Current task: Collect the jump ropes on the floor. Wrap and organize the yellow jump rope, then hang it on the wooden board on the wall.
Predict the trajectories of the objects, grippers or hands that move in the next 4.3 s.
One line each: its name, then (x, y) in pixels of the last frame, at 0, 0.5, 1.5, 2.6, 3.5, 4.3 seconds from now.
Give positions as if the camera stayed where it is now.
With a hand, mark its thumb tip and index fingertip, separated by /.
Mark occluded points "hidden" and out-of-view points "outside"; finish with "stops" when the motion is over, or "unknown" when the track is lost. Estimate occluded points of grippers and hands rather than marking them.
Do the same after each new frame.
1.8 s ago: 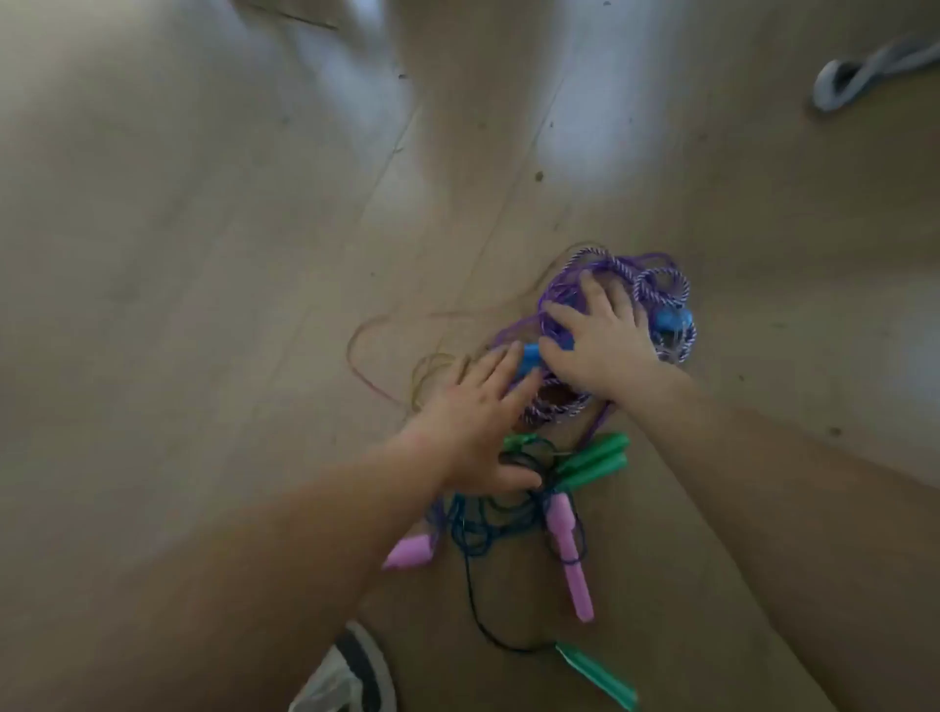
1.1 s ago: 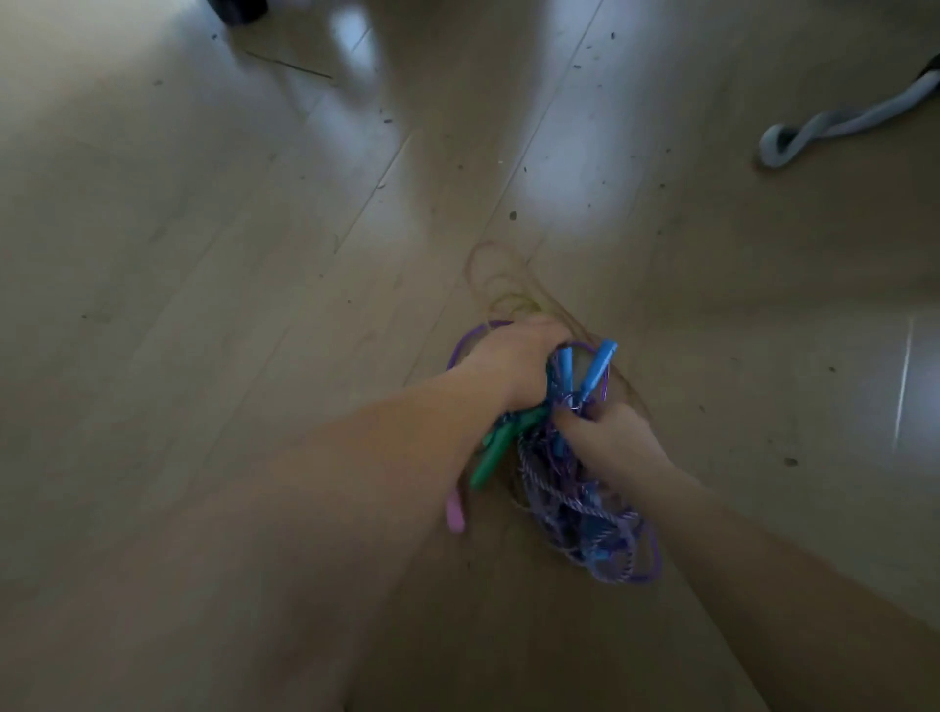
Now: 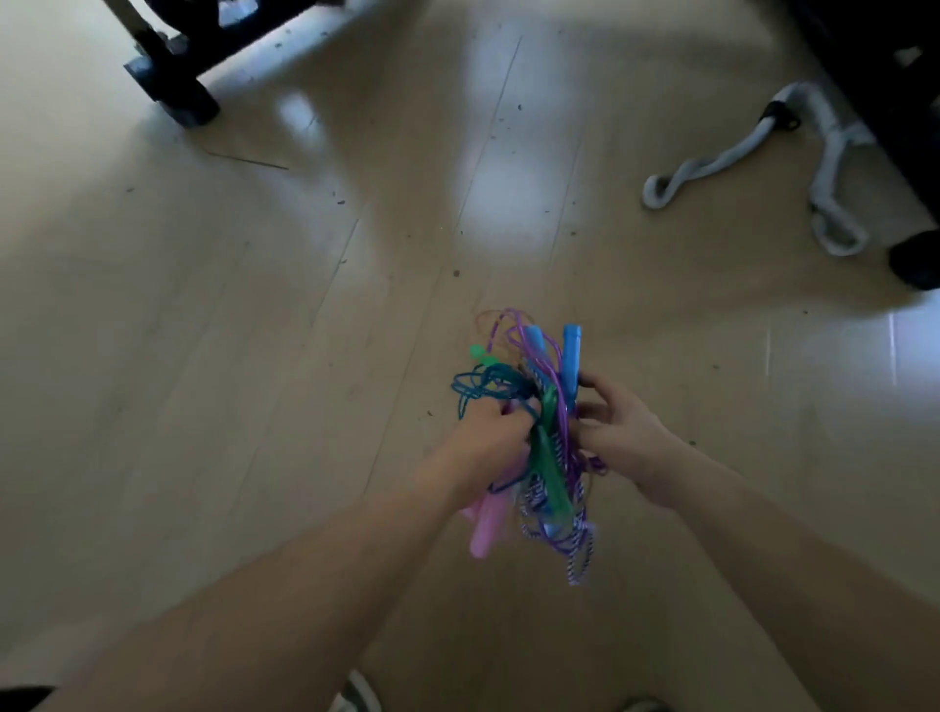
bundle of colorful jump ropes: (540, 437) hidden hidden hidden outside outside
yellow jump rope with blue handles: (502, 335) hidden hidden hidden outside outside

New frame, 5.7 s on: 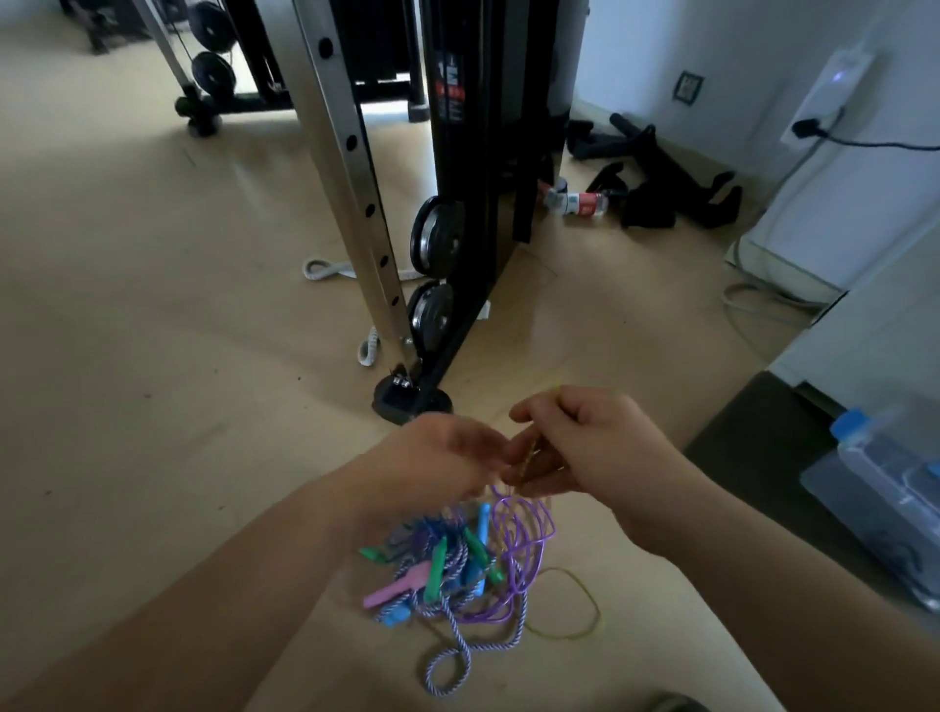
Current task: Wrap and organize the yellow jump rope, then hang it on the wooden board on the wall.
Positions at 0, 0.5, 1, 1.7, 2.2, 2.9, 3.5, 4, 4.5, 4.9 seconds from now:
yellow jump rope with blue handles: (529, 467) (504, 425) (497, 420) (568, 370) (532, 460) (540, 416) (550, 380) (523, 376) (520, 421) (517, 399)
left hand: (491, 481)/(512, 469) (489, 339)/(509, 368) (451, 321)/(487, 399) (474, 314)/(490, 318) (517, 403)/(533, 423) (526, 465)/(538, 477) (493, 250)/(507, 252) (486, 323)/(499, 331) (515, 390)/(522, 410) (512, 354)/(501, 401)
right hand: (533, 409)/(515, 427) (501, 475)/(474, 442) (539, 362)/(520, 379) (527, 442)/(519, 475) (586, 348)/(529, 370) (586, 335)/(552, 341) (534, 417)/(512, 448) (502, 408)/(502, 424) (540, 366)/(503, 373) (540, 424)/(517, 441)

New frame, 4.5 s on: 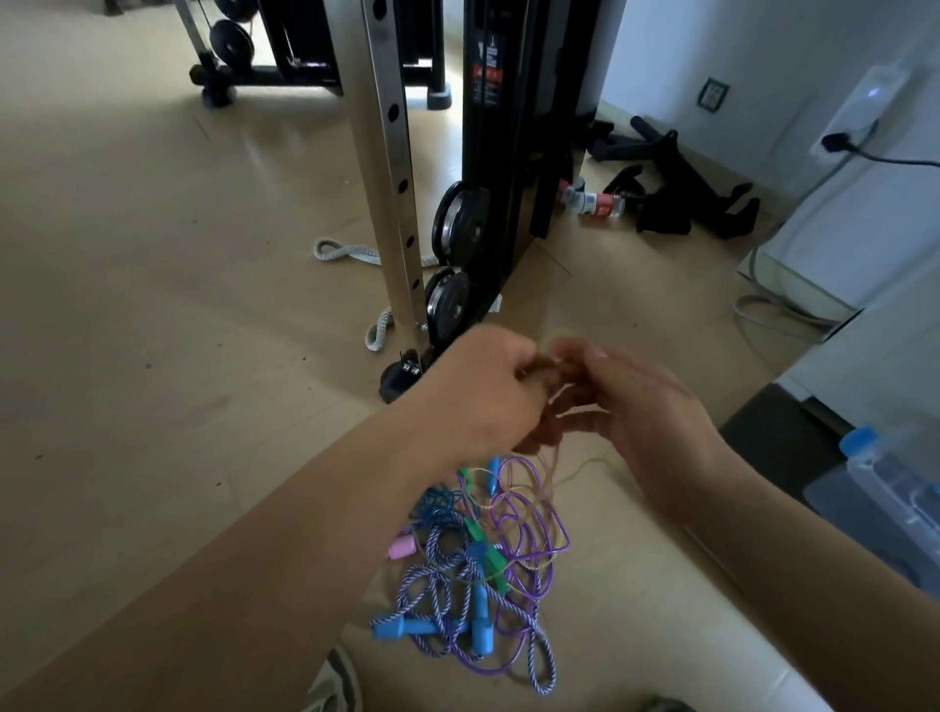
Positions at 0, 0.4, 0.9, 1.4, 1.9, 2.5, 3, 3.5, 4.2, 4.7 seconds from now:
yellow jump rope with blue handles: (555, 411) (553, 389) (598, 413) (564, 385) (566, 414) (583, 389) (606, 373) (609, 388) (609, 426) (611, 412)
left hand: (554, 379)/(558, 401) (553, 342)/(536, 390) (569, 471)/(563, 482) (543, 335)/(553, 356) (539, 410)/(560, 424) (569, 360)/(550, 393) (564, 389)/(553, 415) (595, 351)/(583, 374) (627, 449)/(598, 461) (559, 438)/(550, 460)
right hand: (579, 357)/(541, 361) (573, 416)/(550, 432) (602, 355)/(576, 351) (562, 456)/(540, 468) (601, 409)/(564, 419) (606, 371)/(570, 417) (634, 351)/(611, 389) (617, 378)/(590, 400) (605, 387)/(599, 422) (614, 366)/(586, 385)

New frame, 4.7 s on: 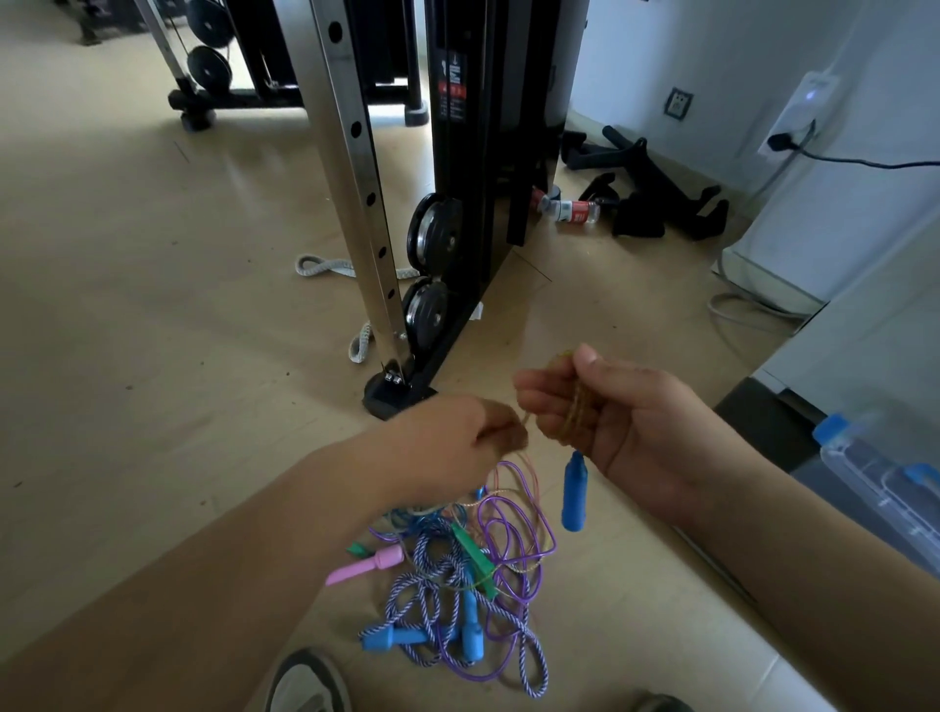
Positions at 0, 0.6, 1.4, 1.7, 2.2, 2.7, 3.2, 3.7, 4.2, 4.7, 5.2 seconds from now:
yellow jump rope with blue handles: (573, 404) (555, 407) (556, 405) (583, 386) (568, 415) (598, 397) (582, 418) (596, 384) (595, 388) (578, 423) (587, 389)
left hand: (525, 432)/(519, 454) (528, 371)/(508, 380) (543, 357)/(525, 373) (554, 453)/(548, 475) (547, 395)/(538, 403) (592, 498)/(565, 511) (530, 389)/(536, 402) (598, 436)/(581, 450) (555, 444)/(552, 466) (555, 397)/(536, 391) (573, 498)/(552, 521)
right hand: (572, 360)/(545, 378) (556, 399)/(535, 426) (556, 387)/(532, 416) (595, 354)/(558, 364) (578, 409)/(557, 444) (606, 367)/(576, 374) (569, 391)/(536, 420) (591, 378)/(586, 417) (610, 360)/(563, 367) (574, 385)/(546, 425) (603, 369)/(561, 375)

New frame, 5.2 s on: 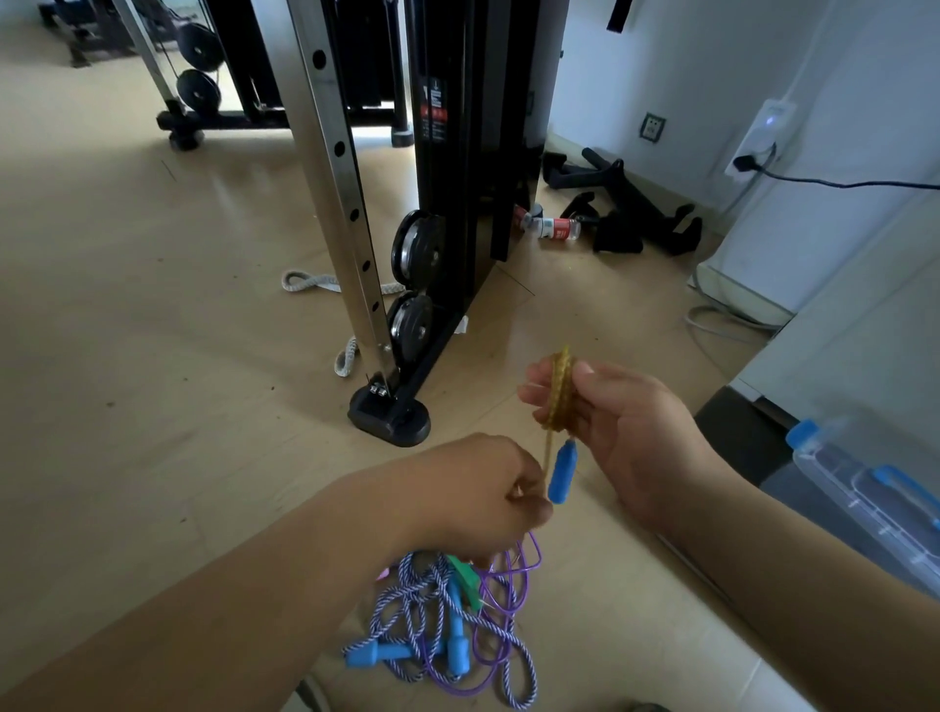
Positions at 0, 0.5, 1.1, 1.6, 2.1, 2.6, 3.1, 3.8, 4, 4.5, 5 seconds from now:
yellow jump rope with blue handles: (560, 392) (541, 428) (563, 388) (550, 412) (547, 389) (545, 441) (536, 444) (546, 403) (546, 410) (548, 428) (528, 463)
left hand: (547, 496)/(527, 520) (503, 380)/(492, 392) (553, 470)/(542, 483) (499, 408)/(499, 434) (532, 458)/(551, 455) (511, 436)/(537, 392) (517, 441)/(543, 418) (516, 385)/(534, 379) (515, 385)/(535, 381) (504, 431)/(507, 413) (496, 380)/(499, 375)
right hand: (574, 373)/(536, 379) (528, 399)/(509, 440) (564, 375)/(556, 412) (564, 363)/(520, 405) (543, 389)/(536, 415) (527, 453)/(527, 470) (523, 449)/(528, 438) (546, 374)/(537, 368) (550, 372)/(537, 388) (551, 396)/(541, 396) (534, 426)/(513, 428)

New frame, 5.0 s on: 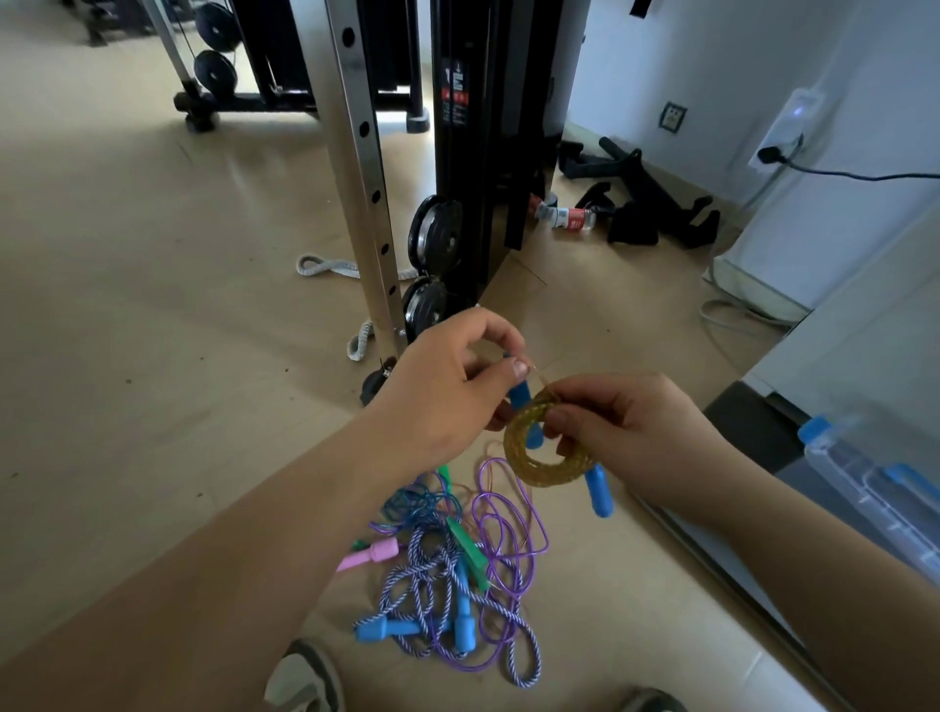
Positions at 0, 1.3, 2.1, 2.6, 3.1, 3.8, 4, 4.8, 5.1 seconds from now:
yellow jump rope with blue handles: (546, 443) (550, 402) (554, 405) (549, 414) (571, 416) (557, 443) (560, 451) (559, 455) (541, 440)
left hand: (516, 361)/(519, 356) (538, 424)/(550, 379) (551, 434)/(557, 378) (533, 441)/(568, 385) (539, 464)/(540, 378) (520, 431)/(515, 436) (520, 443)/(514, 436) (552, 443)/(551, 435) (534, 424)/(545, 422)
right hand: (553, 407)/(532, 408) (567, 371)/(546, 358) (564, 375)/(557, 372) (566, 384)/(554, 382) (582, 383)/(579, 381) (549, 424)/(544, 385) (553, 424)/(544, 416) (551, 429)/(560, 394) (557, 478)/(561, 454)

